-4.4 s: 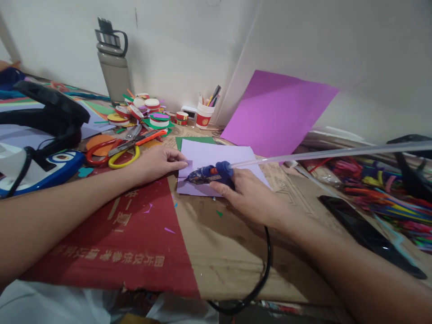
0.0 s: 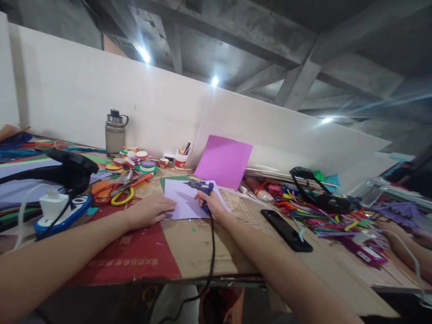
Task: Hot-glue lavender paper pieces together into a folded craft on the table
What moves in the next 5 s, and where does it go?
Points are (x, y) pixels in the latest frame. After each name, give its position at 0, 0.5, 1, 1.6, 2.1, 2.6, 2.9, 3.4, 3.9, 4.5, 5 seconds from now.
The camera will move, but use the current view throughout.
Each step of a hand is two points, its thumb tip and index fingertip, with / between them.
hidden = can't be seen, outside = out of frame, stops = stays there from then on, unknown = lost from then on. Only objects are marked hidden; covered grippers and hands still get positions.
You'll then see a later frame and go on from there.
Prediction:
blue hot glue gun: (202, 187) (201, 188) (200, 186) (205, 187) (207, 189) (207, 189) (206, 188) (195, 204) (191, 207) (194, 207) (187, 206)
left hand: (169, 215)/(177, 212) (172, 219)/(181, 212) (171, 218)/(181, 210) (172, 216)/(181, 209) (175, 216)/(181, 210) (176, 206)/(176, 207) (176, 205)/(175, 206) stops
right hand: (198, 191)/(196, 198) (197, 191)/(195, 198) (197, 190)/(195, 197) (200, 190)/(198, 197) (202, 191)/(202, 197) (201, 192)/(199, 199) (201, 193)/(200, 199) (192, 210)/(190, 207) (187, 212)/(185, 208) (191, 213)/(189, 210) (184, 213)/(187, 214)

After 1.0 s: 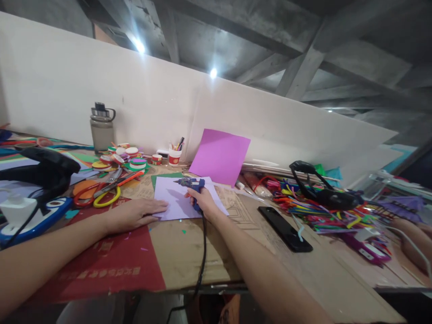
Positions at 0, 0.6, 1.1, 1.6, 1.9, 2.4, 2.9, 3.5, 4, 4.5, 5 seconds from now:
blue hot glue gun: (192, 184) (197, 185) (200, 186) (199, 187) (198, 186) (185, 204) (180, 207) (184, 207) (176, 206) (184, 208) (181, 208)
left hand: (159, 219)/(171, 210) (161, 217)/(171, 209) (164, 217)/(171, 210) (165, 206)/(167, 207) (165, 205)/(165, 206) stops
right hand: (188, 189)/(187, 195) (192, 188)/(190, 195) (194, 189)/(194, 196) (193, 190)/(192, 198) (192, 191)/(191, 198) (181, 210)/(179, 207) (176, 213)/(175, 209) (180, 214)/(179, 211) (173, 214)/(176, 215) (180, 214)/(180, 215) (178, 215)/(177, 213)

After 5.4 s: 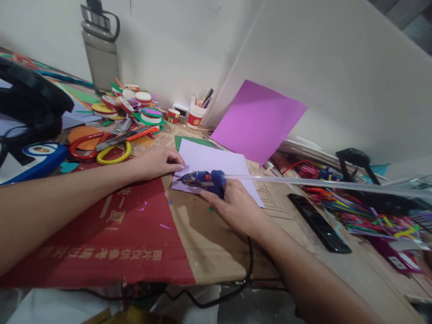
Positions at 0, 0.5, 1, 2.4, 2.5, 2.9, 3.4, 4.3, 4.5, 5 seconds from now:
blue hot glue gun: (207, 181) (205, 181) (213, 181) (202, 179) (201, 178) (215, 176) (235, 160) (232, 161) stops
left hand: (183, 167)/(183, 170) (183, 168)/(183, 169) (183, 168)/(182, 170) (183, 168)/(183, 169) (183, 168)/(184, 169) (183, 168)/(183, 169) (183, 175)/(186, 174) (179, 187)/(185, 190) (181, 186)/(190, 184) (180, 186)/(189, 182)
right hand: (202, 189)/(198, 184) (202, 191)/(198, 185) (209, 190)/(206, 188) (198, 188)/(198, 187) (198, 188)/(199, 188) (211, 185)/(210, 187) (231, 163)/(228, 174) (227, 166)/(222, 176) stops

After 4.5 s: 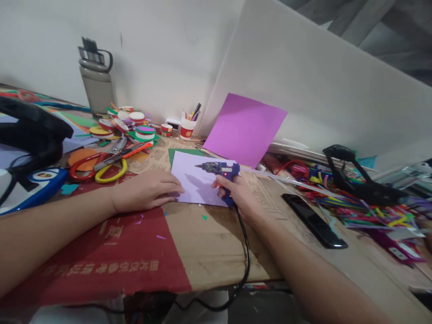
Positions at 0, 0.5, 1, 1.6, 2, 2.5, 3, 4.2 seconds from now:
blue hot glue gun: (221, 169) (222, 170) (223, 168) (224, 168) (225, 168) (236, 162) (231, 166) (229, 167)
left hand: (176, 198)/(184, 195) (175, 198)/(184, 193) (175, 198)/(179, 195) (175, 198)/(185, 182) (175, 197)/(186, 179) (176, 199)/(188, 182) (177, 201)/(189, 184) (177, 196)/(178, 193)
right hand: (216, 175)/(214, 184) (215, 175)/(214, 184) (219, 172)/(215, 182) (218, 172)/(216, 181) (219, 172)/(218, 181) (229, 166)/(224, 175) (223, 171)/(220, 179) (223, 172)/(217, 181)

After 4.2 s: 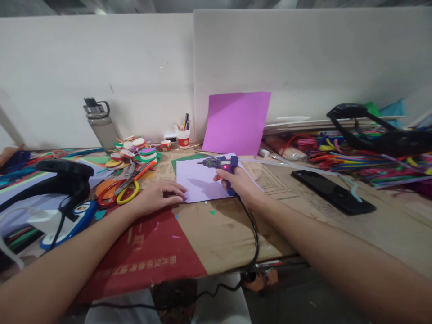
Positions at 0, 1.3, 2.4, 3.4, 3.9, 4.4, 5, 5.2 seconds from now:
blue hot glue gun: (221, 164) (204, 189) (207, 189) (201, 192) (199, 194) (207, 190) (200, 192) (201, 193)
left hand: (183, 200)/(185, 198) (183, 190)/(184, 191) stops
right hand: (217, 169)/(216, 179) (202, 197)/(202, 198) (204, 198)/(208, 197) (198, 200)/(202, 198) (196, 201)/(202, 201) (204, 199)/(210, 199) (198, 200)/(203, 200) (198, 201)/(204, 200)

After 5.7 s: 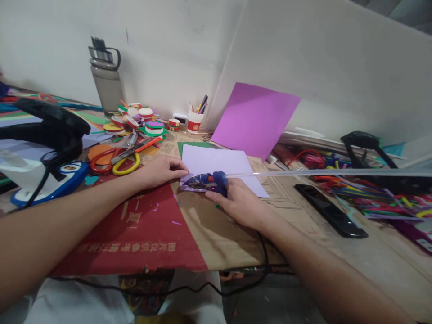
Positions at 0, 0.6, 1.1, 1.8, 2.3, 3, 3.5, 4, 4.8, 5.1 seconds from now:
blue hot glue gun: (210, 182) (206, 182) (216, 181) (215, 181) (216, 180) (228, 168) (234, 160) stops
left hand: (189, 174)/(187, 177) (188, 174)/(187, 177) (188, 174)/(187, 176) (187, 174)/(187, 176) (188, 173)/(187, 176) (189, 176)/(188, 178) (187, 186)/(190, 186) (188, 188)/(192, 189) (192, 189)/(190, 190) (191, 183)/(191, 183)
right hand: (206, 189)/(210, 191) (204, 189)/(207, 190) (213, 189)/(215, 188) (214, 189)/(218, 190) (214, 189)/(217, 189) (226, 175)/(229, 188) (232, 165)/(230, 179) (230, 167)/(229, 178) stops

